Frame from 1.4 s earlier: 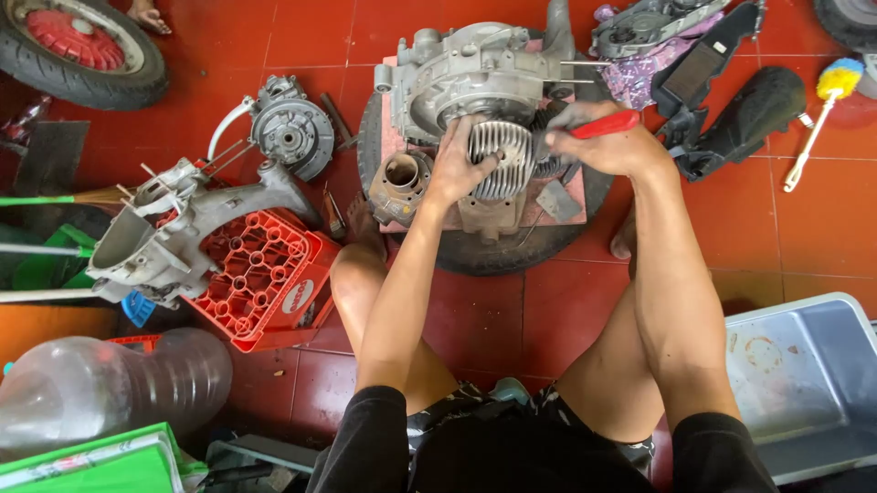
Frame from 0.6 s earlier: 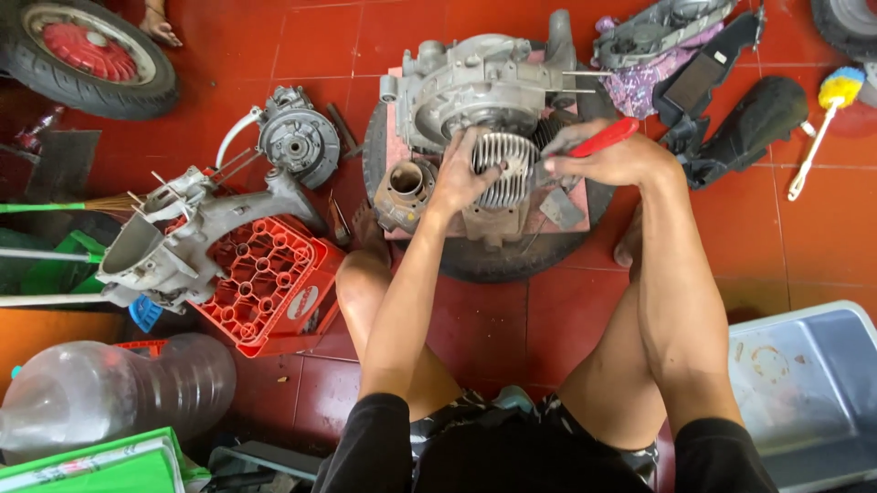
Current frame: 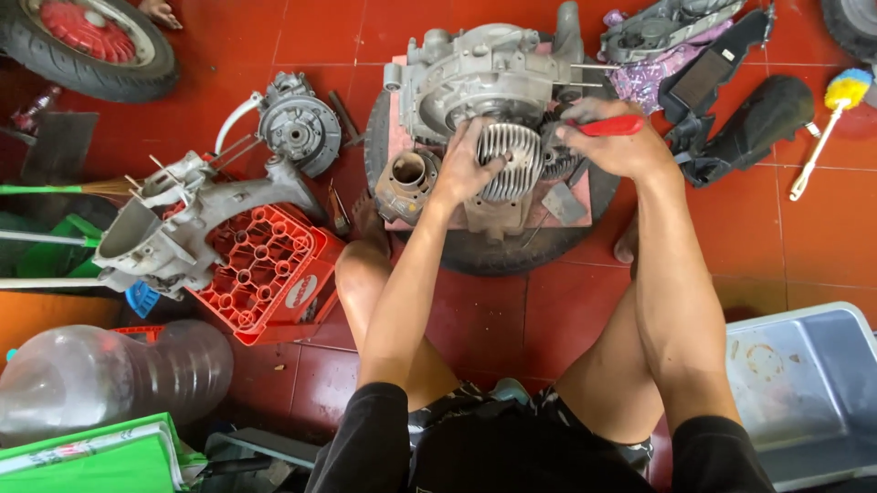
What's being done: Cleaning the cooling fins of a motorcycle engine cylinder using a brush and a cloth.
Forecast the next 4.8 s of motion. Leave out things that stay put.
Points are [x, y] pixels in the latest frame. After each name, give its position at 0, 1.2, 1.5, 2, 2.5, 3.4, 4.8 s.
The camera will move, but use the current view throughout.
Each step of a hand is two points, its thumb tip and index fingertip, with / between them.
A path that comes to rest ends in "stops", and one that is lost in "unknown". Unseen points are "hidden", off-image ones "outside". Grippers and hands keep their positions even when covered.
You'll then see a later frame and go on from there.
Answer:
red-handled wire brush: [588, 130] [583, 145] [589, 142] [582, 154] [582, 145] [589, 132] [584, 130]
right hand: [562, 138]/[565, 123] [558, 158]/[560, 149] [560, 159]/[559, 152] [563, 168]/[556, 162] [560, 164]/[559, 152] [568, 142]/[572, 125] [553, 140]/[558, 137]

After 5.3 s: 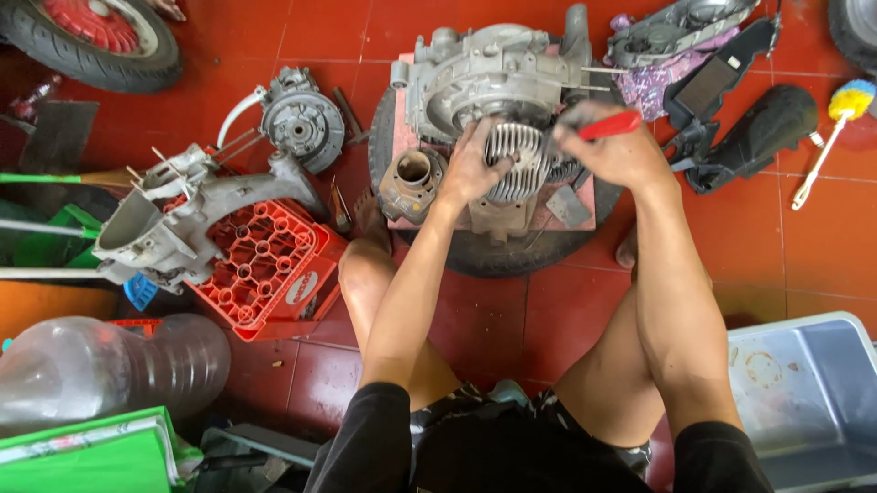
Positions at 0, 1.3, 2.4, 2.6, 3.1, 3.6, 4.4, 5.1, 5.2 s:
red-handled wire brush: [589, 133] [569, 126] [584, 134] [564, 148] [552, 157] [541, 175] [551, 167] [543, 172] [541, 173]
right hand: [554, 139]/[560, 134] [538, 135]/[553, 126] [557, 138]/[569, 129] [539, 149]/[550, 135] [531, 164]/[541, 146] [528, 177]/[531, 162] [529, 166]/[531, 159] [531, 180]/[537, 173] [534, 182]/[538, 178]

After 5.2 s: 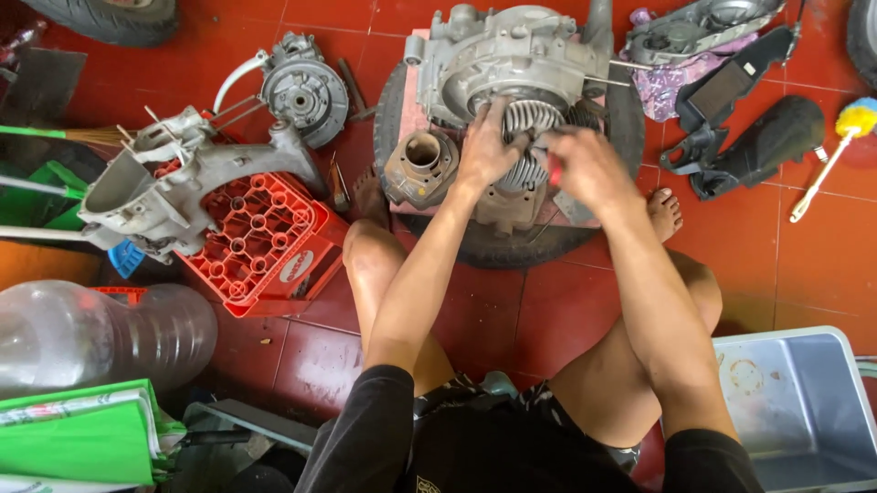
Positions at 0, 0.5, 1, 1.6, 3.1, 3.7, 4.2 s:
red-handled wire brush: [552, 162] [562, 166] [565, 161] [570, 160] [572, 156] [559, 138] [559, 145]
right hand: [544, 170]/[549, 166] [552, 171]/[551, 158] [552, 166]/[566, 149] [553, 164]/[562, 161] [551, 151]/[561, 140] [536, 149]/[549, 134] [530, 156]/[560, 157]

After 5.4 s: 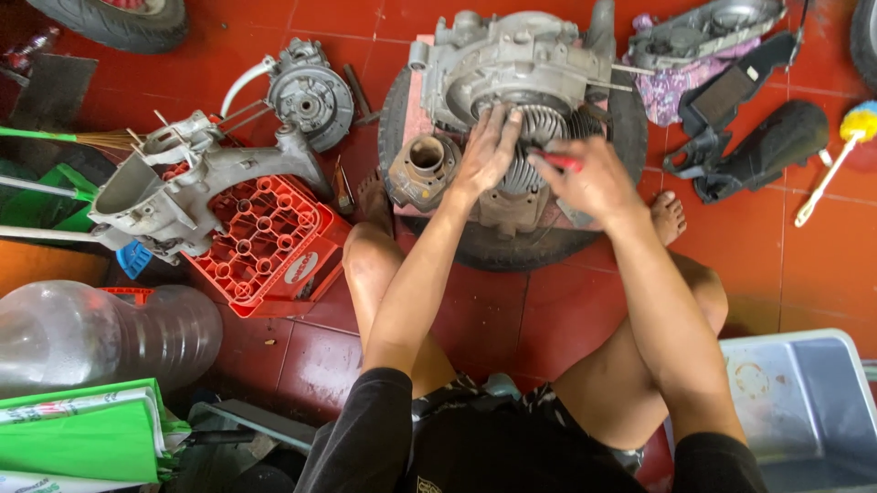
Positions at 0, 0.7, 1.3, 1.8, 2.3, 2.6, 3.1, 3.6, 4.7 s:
red-handled wire brush: [554, 160] [565, 154] [566, 145] [572, 140] [581, 143] [575, 141] [569, 138] [575, 142] [565, 148]
right hand: [534, 165]/[546, 153] [542, 154]/[561, 159] [541, 140]/[567, 156] [555, 148]/[576, 157] [561, 145]/[579, 151] [558, 143]/[576, 161] [548, 144]/[570, 156] [556, 150]/[581, 161] [541, 150]/[556, 141]

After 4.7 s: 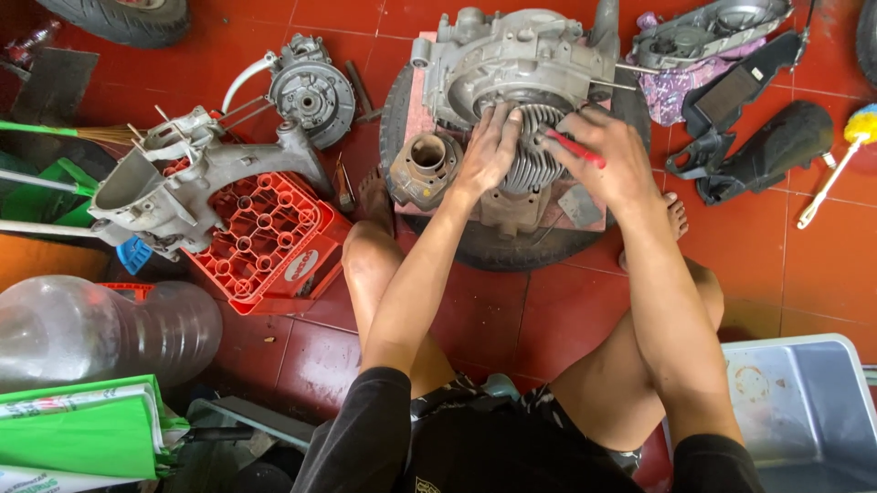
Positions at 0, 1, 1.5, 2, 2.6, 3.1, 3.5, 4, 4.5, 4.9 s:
red-handled wire brush: [567, 144] [572, 156] [574, 139] [590, 127] [581, 138] [580, 145] [571, 125] [558, 119] [561, 116] [556, 122]
left hand: [515, 111]/[516, 102] [514, 110]/[512, 102] [510, 116]/[516, 107] [516, 120]/[522, 110] [504, 118]/[514, 109] [496, 124]/[519, 115] [495, 129]/[511, 120] [499, 131]/[516, 119] stops
right hand: [543, 145]/[558, 136] [553, 161]/[559, 145] [553, 139]/[558, 124] [550, 133]/[563, 139] [553, 130]/[562, 132] [556, 136]/[564, 136] [548, 123]/[552, 129] [537, 101]/[556, 114] [535, 104]/[546, 120] [530, 124]/[549, 140]

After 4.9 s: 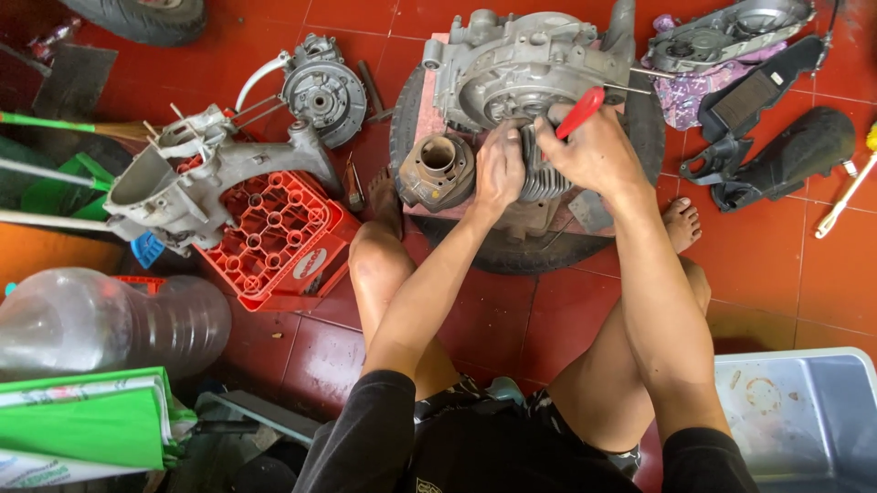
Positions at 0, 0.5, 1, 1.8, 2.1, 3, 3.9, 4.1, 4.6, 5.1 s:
red-handled wire brush: [569, 123] [567, 127] [563, 128] [568, 117] [566, 118] [560, 125] [547, 138] [566, 129] [561, 142] [563, 175]
left hand: [511, 136]/[527, 126] [507, 133]/[523, 121] [505, 137]/[524, 114] [506, 132]/[524, 109] [505, 133]/[520, 113] [505, 135]/[524, 111] [503, 136]/[518, 112] [503, 133]/[525, 106] [500, 125]/[516, 114] [539, 122]/[519, 107]
right hand: [542, 125]/[561, 141] [538, 112]/[555, 135] [541, 110]/[548, 96] [543, 106]/[564, 125] [544, 110]/[559, 132] [541, 107]/[555, 130] [521, 114]/[524, 110] [538, 114]/[556, 140] [534, 123]/[538, 120] [539, 164]/[541, 160]

